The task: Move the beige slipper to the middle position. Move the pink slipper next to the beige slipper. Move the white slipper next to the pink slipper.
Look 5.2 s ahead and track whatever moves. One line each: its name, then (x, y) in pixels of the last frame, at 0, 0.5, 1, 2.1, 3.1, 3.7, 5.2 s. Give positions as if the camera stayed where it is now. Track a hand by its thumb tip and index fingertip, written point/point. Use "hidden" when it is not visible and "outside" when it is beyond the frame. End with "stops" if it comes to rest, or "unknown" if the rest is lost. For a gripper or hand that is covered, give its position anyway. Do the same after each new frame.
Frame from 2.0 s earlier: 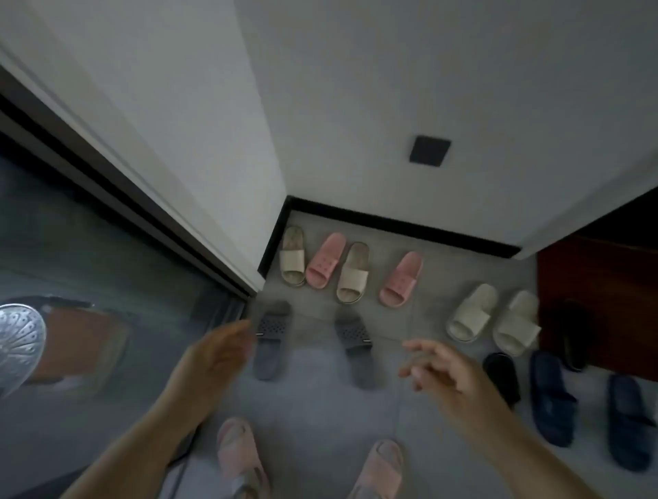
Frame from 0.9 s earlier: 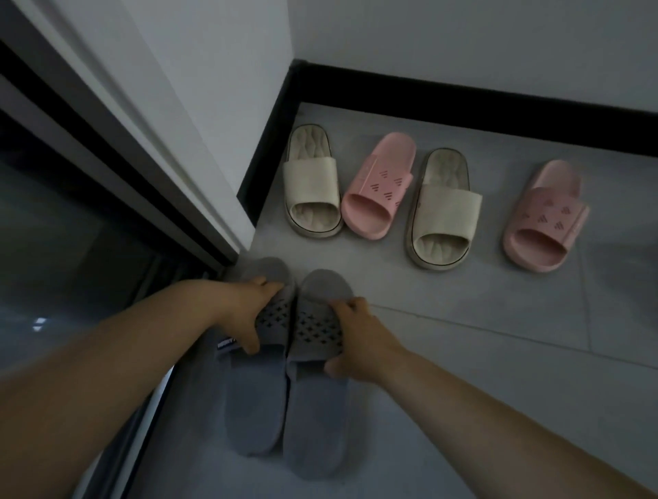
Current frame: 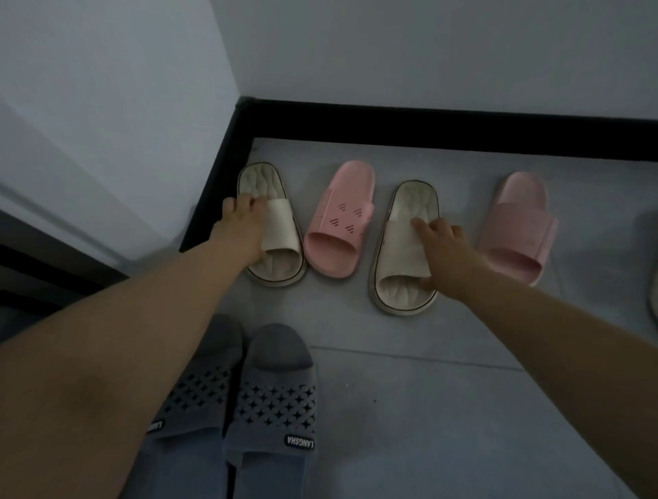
beige slipper: (269, 224) (308, 259) (423, 452) (405, 448) (444, 458) (444, 458) hidden
beige slipper: (407, 248) (494, 370) (510, 454) (471, 447) (477, 420) stops
pink slipper: (339, 219) (339, 219) (339, 219) (339, 219) (457, 230) (567, 431) (548, 403)
pink slipper: (518, 228) (518, 228) (518, 228) (518, 228) (600, 312) outside outside
left hand: (266, 256)/(259, 199) (290, 297)/(305, 202) outside/(433, 414) (418, 473)/(425, 425) (489, 269)/(465, 206) (622, 497)/(621, 420) outside
right hand: (416, 286)/(415, 219) (517, 428)/(482, 323) outside/(498, 419) outside/(466, 435) (611, 364)/(615, 283) outside outside

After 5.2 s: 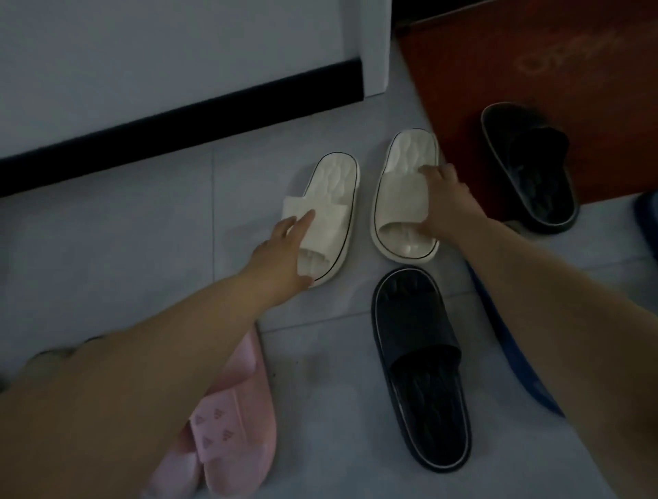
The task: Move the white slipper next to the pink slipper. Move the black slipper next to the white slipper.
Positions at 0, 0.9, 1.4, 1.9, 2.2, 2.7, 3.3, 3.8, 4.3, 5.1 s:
white slipper with black trim: (323, 218) (422, 343) (427, 311) (386, 369) (390, 353) stops
white slipper with black trim: (407, 196) (423, 268) (336, 337) (308, 373) (303, 380) (332, 335) stops
black slipper with white trim: (422, 368) (422, 368) (422, 368) (422, 368) (422, 368) (422, 368) (477, 390) (468, 330) (482, 328) (487, 339)
black slipper with white trim: (529, 167) (529, 167) (529, 167) (529, 167) (529, 167) (529, 167) (529, 167) (529, 167) (529, 167) (553, 211)
navy blue slipper: (514, 345) (514, 345) (514, 345) (514, 345) (514, 345) (572, 331) (651, 340) outside stops
left hand: (313, 280)/(308, 209) (430, 362)/(408, 297) (303, 321)/(299, 275) (333, 412)/(352, 344) (348, 400)/(357, 330) (529, 475)/(539, 363) (549, 396)/(526, 308) (513, 318)/(487, 246) (511, 319)/(479, 248) (508, 327)/(471, 258)
right hand: (409, 228)/(423, 166) (442, 305)/(450, 220) (359, 379)/(349, 283) (387, 423)/(372, 348) (489, 410)/(492, 308) (647, 419)/(618, 324) outside/(644, 335) outside/(644, 199) (569, 288)/(553, 222) (593, 174)/(572, 133)

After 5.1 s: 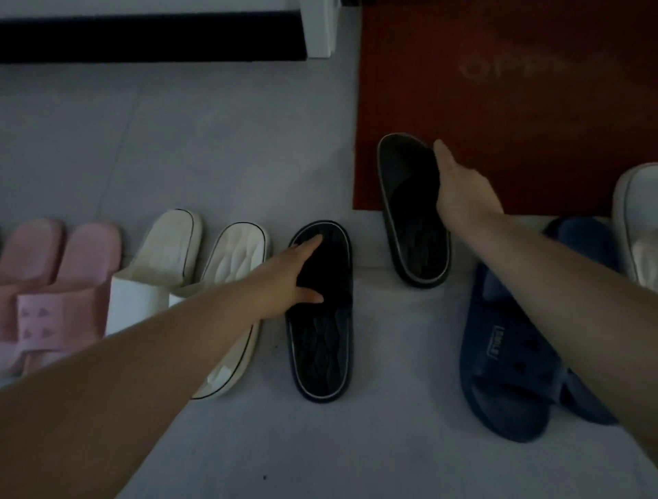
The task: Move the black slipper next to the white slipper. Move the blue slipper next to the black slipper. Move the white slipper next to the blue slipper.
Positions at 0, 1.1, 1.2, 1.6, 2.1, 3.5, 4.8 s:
black slipper with white trim: (320, 311) (317, 291) (317, 291) (317, 291) (317, 291) (317, 291) hidden
black slipper with white trim: (413, 210) (385, 307) (385, 309) (405, 260) stops
navy blue slipper: (509, 345) (509, 345) (509, 345) (527, 339) (473, 302) (475, 288) (475, 288)
navy blue slipper: (588, 298) (588, 298) (588, 298) (590, 317) (551, 322) (575, 324) (575, 324)
white quilted slipper: (638, 221) (638, 221) (638, 221) (638, 221) (638, 221) (614, 289) outside
left hand: (324, 300)/(322, 233) (387, 297)/(415, 237) (408, 302)/(427, 239) (550, 395)/(577, 300) (526, 344)/(514, 266) (629, 257)/(621, 229) outside
right hand: (446, 181)/(441, 137) outside (657, 467)/(628, 373) (632, 376)/(625, 277) (599, 367)/(590, 280) outside outside

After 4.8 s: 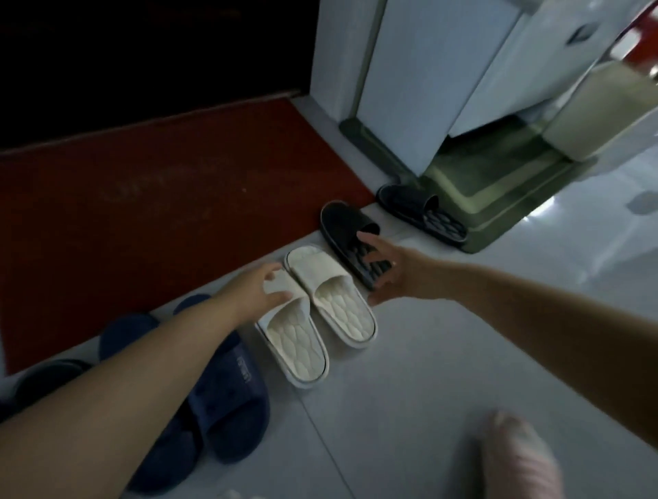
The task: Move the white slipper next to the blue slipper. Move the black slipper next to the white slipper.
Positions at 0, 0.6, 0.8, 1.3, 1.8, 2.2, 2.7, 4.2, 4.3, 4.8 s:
white quilted slipper: (291, 329) (300, 325) (298, 321) (301, 317) (303, 320) (303, 320) (303, 320) (297, 321) (294, 322) (292, 325)
black quilted slipper: (355, 243) (355, 243) (360, 254) (383, 256) (383, 256) (385, 259) (398, 266) (390, 243) stops
black quilted slipper: (423, 214) (423, 214) (423, 214) (423, 216) (416, 241) (419, 243) (426, 246) (420, 236) stops
left hand: (292, 293)/(282, 263) (324, 310)/(295, 263) (308, 311)/(285, 269) (315, 308)/(281, 268) (348, 272)/(322, 242) (331, 266)/(305, 238) (348, 261)/(327, 233) (323, 286)/(316, 248) (315, 291)/(308, 252) (291, 314)/(281, 271)
right hand: (365, 302)/(358, 235) (372, 232)/(371, 211) (374, 229)/(365, 216) (402, 238)/(426, 204) (402, 239)/(418, 203) (407, 238)/(420, 201) (415, 243)/(425, 217) (392, 300)/(363, 279) (385, 302)/(356, 280) (344, 283)/(326, 259)

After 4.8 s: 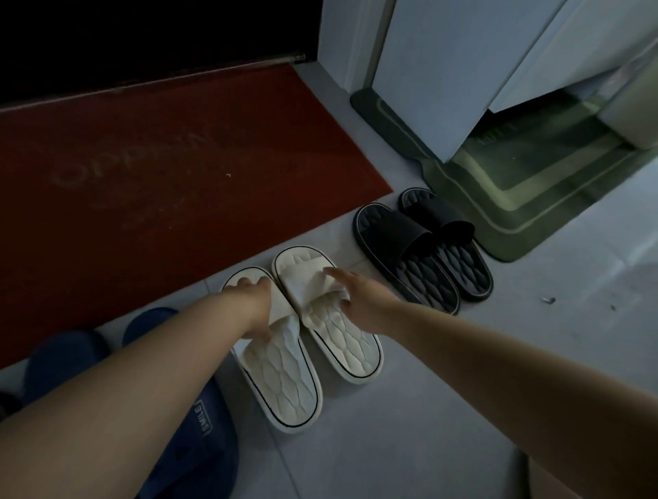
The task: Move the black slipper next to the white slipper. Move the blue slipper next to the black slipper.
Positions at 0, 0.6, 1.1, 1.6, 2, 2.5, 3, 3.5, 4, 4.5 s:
navy blue slipper: (62, 370) (62, 370) (62, 370) (62, 370) (62, 370) (62, 370) (62, 370) (62, 370) (97, 433) (207, 394)
navy blue slipper: (190, 422) (190, 422) (190, 422) (190, 422) (190, 422) (190, 422) (190, 422) (190, 422) (180, 447) (133, 476)
white quilted slipper: (273, 350) (285, 336) (290, 333) (290, 334) (289, 335) (287, 336) (292, 330) (292, 323) stops
white quilted slipper: (328, 314) (336, 308) (338, 307) (341, 307) (341, 307) (341, 307) (342, 305) (327, 316) stops
left hand: (273, 336)/(265, 276) (293, 307)/(268, 249) (291, 312)/(283, 252) (297, 301)/(279, 248) (312, 309)/(287, 259) (300, 323)/(286, 257) (293, 313)/(270, 260) (55, 365)/(61, 320) (63, 474)/(72, 442) (87, 397)/(97, 333)
right hand: (344, 296)/(322, 264) (356, 275)/(346, 263) (373, 293)/(354, 272) (427, 251)/(450, 243) (425, 236)/(428, 244) (392, 251)/(406, 230) (365, 284)/(346, 256) (167, 434)/(134, 374) (88, 469)/(97, 438) (142, 469)/(153, 430)

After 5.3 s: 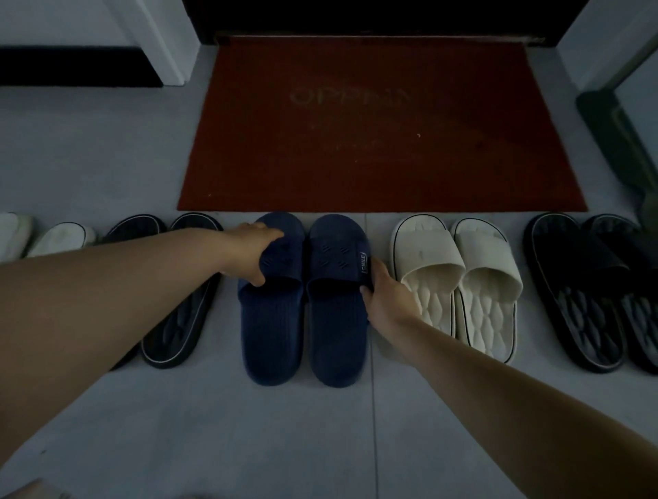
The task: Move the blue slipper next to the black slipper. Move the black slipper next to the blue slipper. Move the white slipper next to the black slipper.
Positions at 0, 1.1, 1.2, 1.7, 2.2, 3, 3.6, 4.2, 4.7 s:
white slipper with black trim: (60, 242) (60, 242) (60, 242) (60, 242) (60, 242) outside outside outside outside
white slipper with black trim: (10, 237) (10, 237) (10, 237) (10, 237) (10, 237) outside outside outside outside
black slipper with white trim: (123, 237) (123, 237) (123, 237) (123, 237) (132, 296) (134, 289) stops
black slipper with white trim: (185, 293) (185, 293) (185, 293) (185, 293) (169, 291) (179, 278) stops
navy blue slipper: (272, 298) (269, 300) (271, 300) (272, 299) (252, 275) stops
white quilted slipper: (486, 289) (485, 295) (479, 245) (479, 245) (479, 245) hidden hidden hidden hidden
left hand: (265, 281)/(281, 226) (334, 271)/(340, 218) (326, 269)/(330, 216) (8, 143)/outside (95, 291)/(97, 239) outside outside outside outside
right hand: (365, 282)/(367, 257) (451, 282)/(478, 232) (429, 279)/(456, 217) (260, 280)/(247, 256) (191, 261)/(171, 222) outside outside outside (13, 272)/(27, 230)

